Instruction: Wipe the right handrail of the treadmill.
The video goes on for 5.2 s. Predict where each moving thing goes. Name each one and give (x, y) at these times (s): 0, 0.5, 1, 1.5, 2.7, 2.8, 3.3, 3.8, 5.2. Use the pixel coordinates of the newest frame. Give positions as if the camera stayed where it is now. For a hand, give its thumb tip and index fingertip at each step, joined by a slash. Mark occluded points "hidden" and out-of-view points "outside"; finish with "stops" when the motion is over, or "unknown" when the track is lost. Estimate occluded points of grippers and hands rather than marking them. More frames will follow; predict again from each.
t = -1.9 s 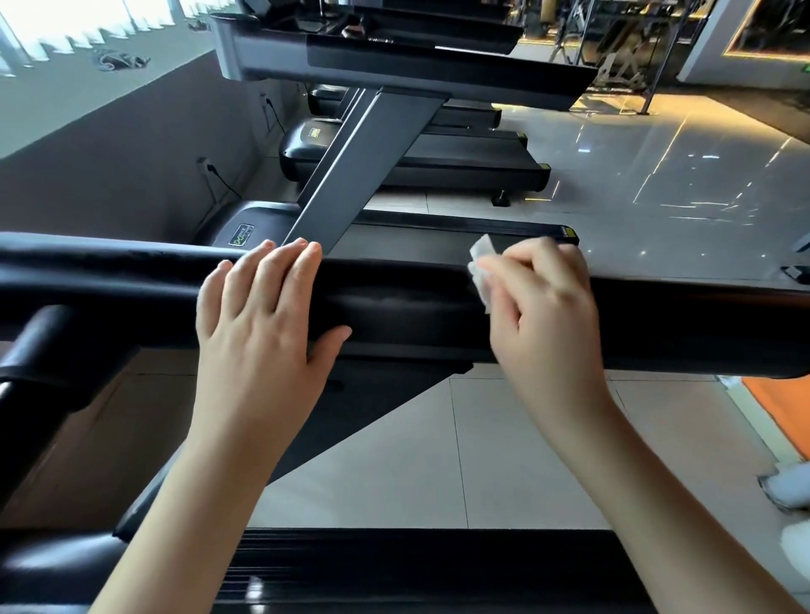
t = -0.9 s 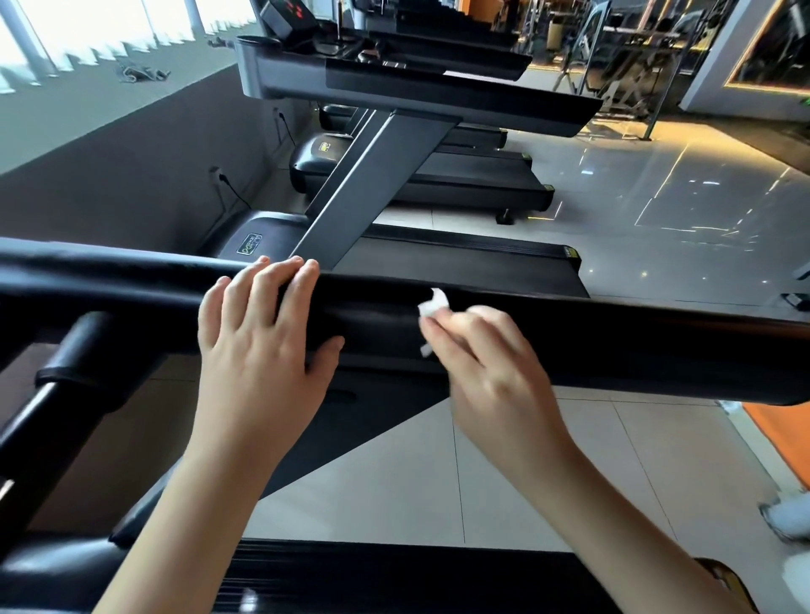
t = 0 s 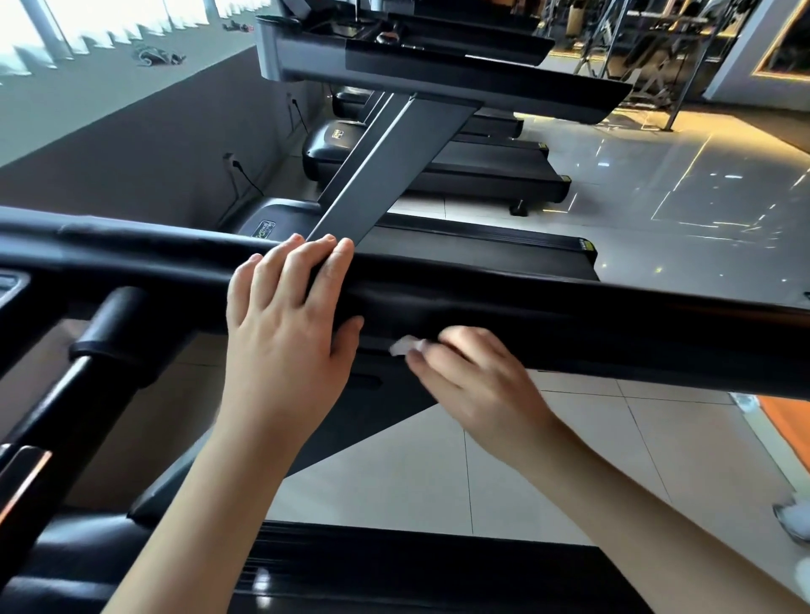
crumpled white wet wipe: (406, 346) (377, 340) (425, 292) (385, 260) (366, 331) (389, 342) (334, 342) (366, 270) (273, 298)
left hand: (345, 311)/(332, 242) (319, 304)/(291, 236) (318, 302)/(291, 236) (316, 302)/(290, 237) (269, 303)/(253, 234) (267, 300)/(252, 233) (259, 307)/(250, 234) (255, 313)/(251, 236) (178, 350)/(108, 280)
right hand: (440, 341)/(425, 336) (414, 338)/(395, 334) (452, 290)/(438, 280) (396, 243)/(389, 256) (399, 326)/(380, 313) (422, 333)/(411, 328) (367, 340)/(362, 348) (383, 279)/(374, 266) (291, 289)/(294, 300)

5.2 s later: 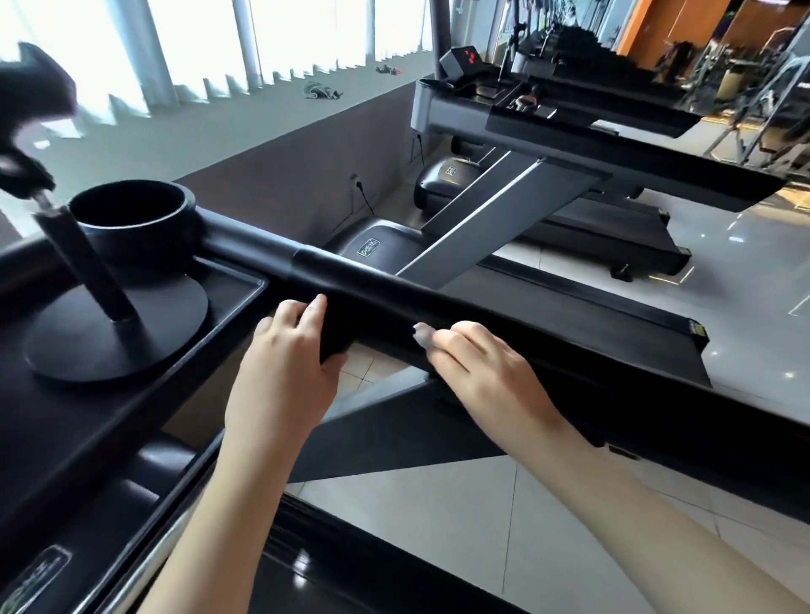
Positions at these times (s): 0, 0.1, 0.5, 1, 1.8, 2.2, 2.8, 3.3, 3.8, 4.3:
crumpled white wet wipe: (424, 335) (432, 333) (420, 323) (393, 321) (378, 346) (361, 351) (365, 322) (365, 321) (372, 278) (327, 279)
left hand: (342, 354)/(312, 294) (342, 356)/(311, 296) (339, 364)/(312, 303) (330, 366)/(278, 299) (313, 330)/(256, 286) (314, 325)/(258, 289) (314, 324)/(258, 290) (315, 339)/(260, 325) stops
right hand: (443, 334)/(435, 339) (454, 330)/(441, 320) (442, 331)/(425, 310) (421, 320)/(400, 317) (408, 348)/(409, 366) (391, 351)/(389, 366) (394, 322)/(389, 335) (395, 319)/(383, 321) (380, 266)/(378, 274) (338, 269)/(334, 282)

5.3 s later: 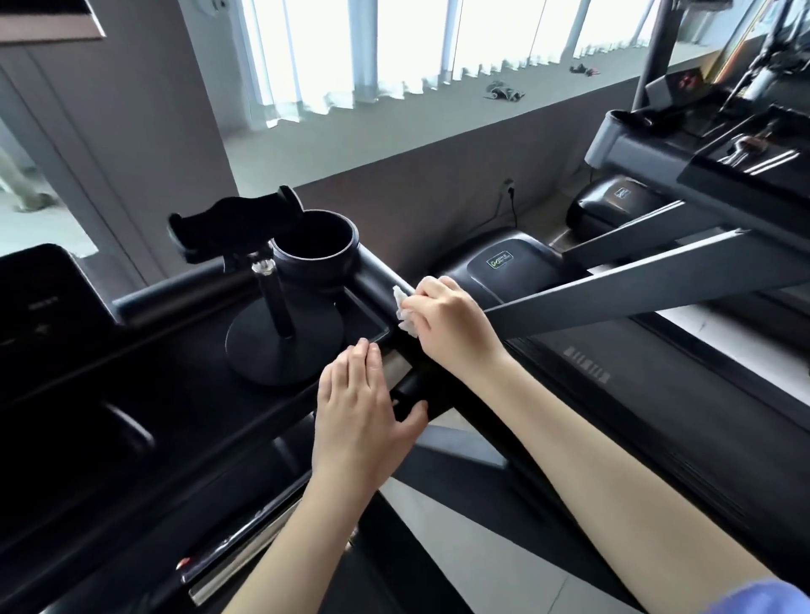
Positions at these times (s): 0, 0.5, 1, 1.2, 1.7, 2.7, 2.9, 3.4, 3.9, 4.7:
crumpled white wet wipe: (404, 313) (404, 303) (400, 313) (387, 290) (358, 286) (366, 250) (374, 258) (372, 268) (406, 312) (432, 328)
left hand: (417, 401)/(364, 358) (427, 390)/(367, 352) (428, 391)/(369, 358) (427, 387)/(367, 357) (430, 389)/(368, 359) (430, 388)/(369, 356) (428, 389)/(368, 356) (428, 386)/(367, 353) (429, 386)/(369, 352) (419, 375)/(369, 348)
right hand: (411, 318)/(405, 308) (415, 303)/(408, 306) (412, 309)/(405, 323) (397, 282)/(390, 294) (379, 305)/(377, 302) (368, 246)/(371, 254) (378, 253)/(378, 258) (383, 268)/(382, 278) (417, 313)/(412, 319) (444, 331)/(437, 330)

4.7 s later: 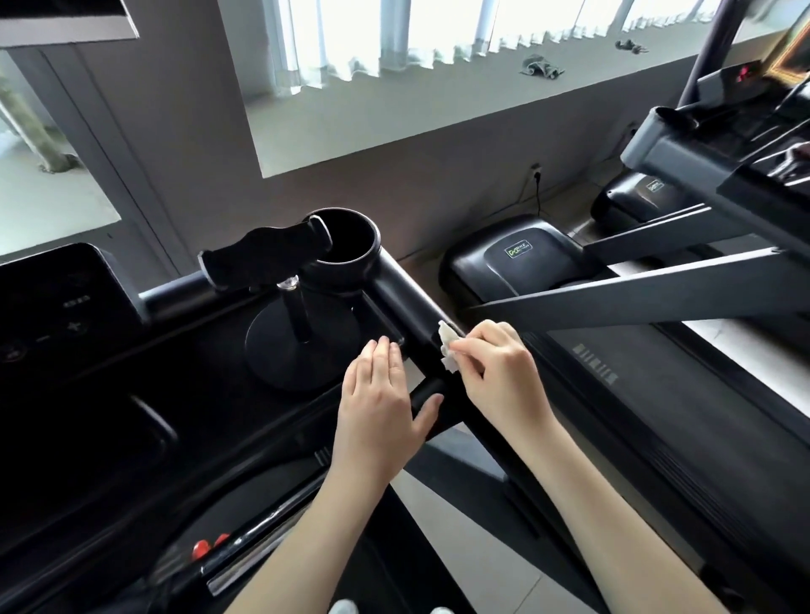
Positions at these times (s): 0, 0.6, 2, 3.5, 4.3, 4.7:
crumpled white wet wipe: (448, 346) (453, 384) (463, 417) (487, 447) (565, 469) (511, 476)
left hand: (431, 392)/(384, 357) (411, 388)/(384, 356) (425, 392)/(409, 359) (452, 407)/(474, 356) (462, 406)/(475, 358) (492, 409)/(502, 371)
right hand: (460, 350)/(453, 349) (474, 396)/(460, 393) (487, 428)/(472, 429) (506, 466)/(496, 450) (577, 487)/(570, 472) (528, 486)/(523, 473)

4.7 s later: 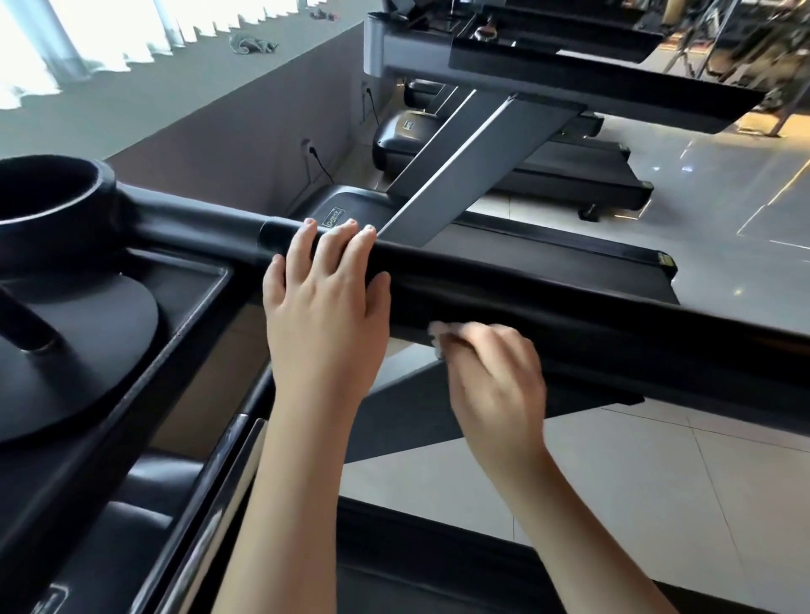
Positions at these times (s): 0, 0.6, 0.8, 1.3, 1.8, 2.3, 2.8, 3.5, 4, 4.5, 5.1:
crumpled white wet wipe: (439, 339) (511, 293) (469, 280) (512, 332) (484, 334) (561, 282) (520, 355) (580, 289) (581, 310) (606, 364) (665, 297)
left hand: (376, 273)/(362, 232) (377, 278)/(359, 230) (378, 280)/(361, 233) (409, 269)/(403, 238) (417, 268)/(403, 238) (435, 273)/(405, 238) (475, 283)/(454, 251) (482, 277)/(459, 242) (489, 280)/(480, 253) (515, 288)/(491, 262) (516, 290)/(491, 264)
right hand: (460, 335)/(448, 327) (532, 291)/(516, 286) (489, 284)/(480, 279) (533, 334)/(518, 326) (500, 330)/(495, 322) (584, 289)/(565, 288) (544, 353)/(529, 355) (612, 298)/(583, 293) (616, 319)/(596, 306) (623, 361)/(614, 363) (695, 308)/(659, 305)

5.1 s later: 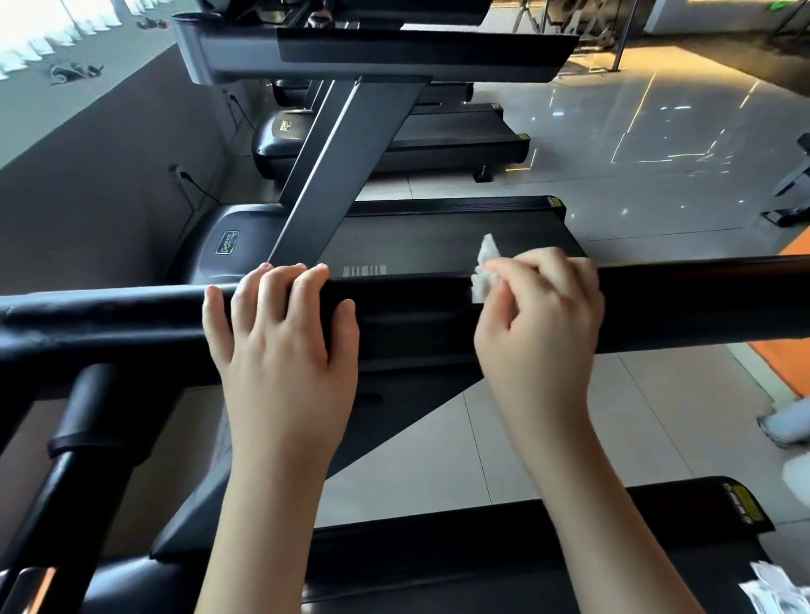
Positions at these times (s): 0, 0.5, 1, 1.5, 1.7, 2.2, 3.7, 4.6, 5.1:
crumpled white wet wipe: (485, 268) (428, 351) (489, 332) (509, 281) (533, 283) (524, 357) (530, 339) (616, 286) (588, 289)
left hand: (337, 303)/(316, 279) (391, 305)/(369, 271) (392, 304)/(370, 272) (391, 306)/(369, 275) (391, 305)/(369, 274) (391, 304)/(369, 273) (475, 316)/(451, 272) (484, 313)/(445, 273) (546, 312)/(512, 258)
right hand: (509, 274)/(485, 277) (450, 344)/(440, 345) (508, 328)/(500, 327) (537, 294)/(514, 285) (560, 289)/(540, 278) (538, 353)/(521, 360) (553, 331)/(536, 349) (638, 300)/(626, 283) (623, 299)/(603, 280)

